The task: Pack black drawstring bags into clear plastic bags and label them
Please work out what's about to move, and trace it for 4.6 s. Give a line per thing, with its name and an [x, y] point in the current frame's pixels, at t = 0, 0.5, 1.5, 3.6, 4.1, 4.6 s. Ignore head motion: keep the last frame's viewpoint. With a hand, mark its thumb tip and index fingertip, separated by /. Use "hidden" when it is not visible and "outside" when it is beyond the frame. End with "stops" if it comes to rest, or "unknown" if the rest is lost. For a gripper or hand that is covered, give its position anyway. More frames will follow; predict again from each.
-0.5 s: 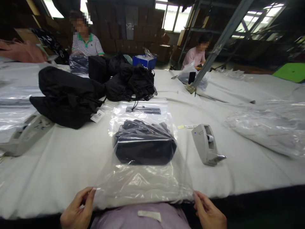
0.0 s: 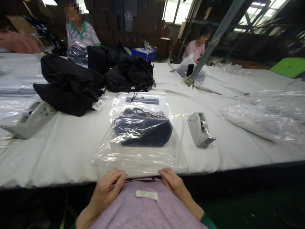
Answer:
black bag in clear plastic bag: [142, 135] [144, 133] [144, 128] [146, 123] [145, 124] [144, 124]
left hand: [120, 175]/[123, 174] [141, 162]/[149, 155] [140, 167]/[147, 158] [148, 147]/[151, 156] [136, 164]/[135, 167] [107, 153]/[106, 152]
right hand: [164, 175]/[157, 172] [151, 152]/[143, 145] unknown

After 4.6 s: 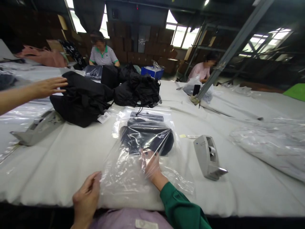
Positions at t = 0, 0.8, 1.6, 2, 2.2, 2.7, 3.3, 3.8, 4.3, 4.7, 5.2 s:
black bag in clear plastic bag: [146, 144] [146, 146] [147, 146] [146, 147] [146, 147] [148, 146] [147, 143] [147, 142] [148, 139] [153, 138] [151, 136]
left hand: [103, 175]/[101, 173] [91, 184]/[87, 182] [95, 186]/[90, 185] [92, 185]/[88, 185] [96, 188]/[91, 188] [141, 163]/[148, 165] [132, 170]/[143, 163] [132, 169]/[140, 159] [129, 174]/[136, 161] [131, 134]/[130, 137] [128, 134]/[125, 138]

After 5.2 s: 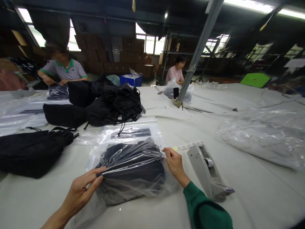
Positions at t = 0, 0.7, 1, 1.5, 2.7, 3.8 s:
black bag in clear plastic bag: [133, 172] [129, 174] [131, 173] [128, 175] [128, 175] [125, 172]
left hand: [100, 178]/[97, 187] [108, 172]/[106, 163] [132, 167]/[134, 161] [128, 169]/[129, 163] [128, 168]/[128, 163] [129, 165]/[129, 165]
right hand: [168, 148]/[164, 152] [149, 164]/[148, 157] [156, 162]/[153, 157] [242, 188]/[236, 192] [233, 211]/[230, 219] [147, 163]/[151, 161]

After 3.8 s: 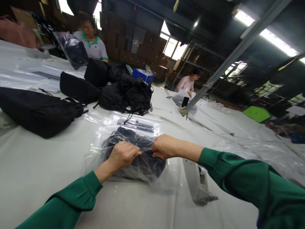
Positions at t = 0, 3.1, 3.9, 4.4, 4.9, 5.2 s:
black bag in clear plastic bag: [135, 156] [130, 161] [129, 159] [128, 158] [129, 156] [130, 157]
left hand: [139, 151]/[138, 151] [111, 148]/[111, 143] [113, 144]/[113, 144] [112, 144]/[113, 144] [116, 148]/[113, 143] [118, 150]/[114, 143]
right hand: [155, 154]/[158, 153] [219, 227]/outside [116, 148]/[116, 150] [123, 164]/[118, 147] [120, 160]/[119, 144] [139, 145]/[123, 141]

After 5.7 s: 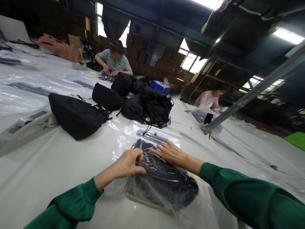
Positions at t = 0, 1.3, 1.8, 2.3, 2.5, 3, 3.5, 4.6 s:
black bag in clear plastic bag: [160, 177] [156, 178] [187, 185] [148, 225] [156, 227] [148, 212] [160, 209] [158, 214]
strip of barcode labels: [207, 182] [207, 182] [207, 182] [207, 182] [207, 182] [195, 179] [199, 160] [167, 171]
left hand: [143, 170]/[140, 160] [140, 203]/[134, 194] [173, 197]/[171, 161] outside outside/[168, 214] outside/[128, 202] [137, 188]/[140, 171] [196, 184]/[194, 186]
right hand: [162, 151]/[151, 147] [173, 173]/[168, 163] [202, 210]/[184, 194] outside [223, 205]/[214, 197] [196, 180]/[197, 178] [201, 161]/[199, 164] [198, 188]/[193, 172]

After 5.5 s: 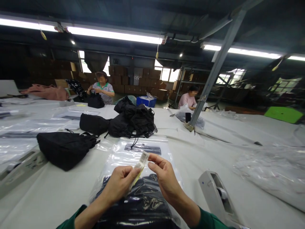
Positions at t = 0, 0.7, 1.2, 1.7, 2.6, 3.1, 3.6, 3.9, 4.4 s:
black bag in clear plastic bag: [135, 204] [135, 204] [135, 204] [135, 204] [130, 201] stops
strip of barcode labels: [138, 170] [81, 166] [130, 146] [177, 164] stops
white barcode label: [144, 157] [142, 160] [162, 176] [183, 184] [133, 188] [133, 188] [136, 179] [135, 187] [135, 190]
left hand: [140, 168]/[130, 182] [89, 150]/[84, 144] [135, 130]/[133, 126] unknown
right hand: [148, 163]/[145, 154] [146, 171]/[141, 159] [168, 185]/[162, 175] [179, 181]/[179, 184] [131, 187]/[129, 188] [131, 188]/[129, 185] [134, 175]/[133, 174] [132, 184]/[132, 181] [132, 188]/[132, 184]

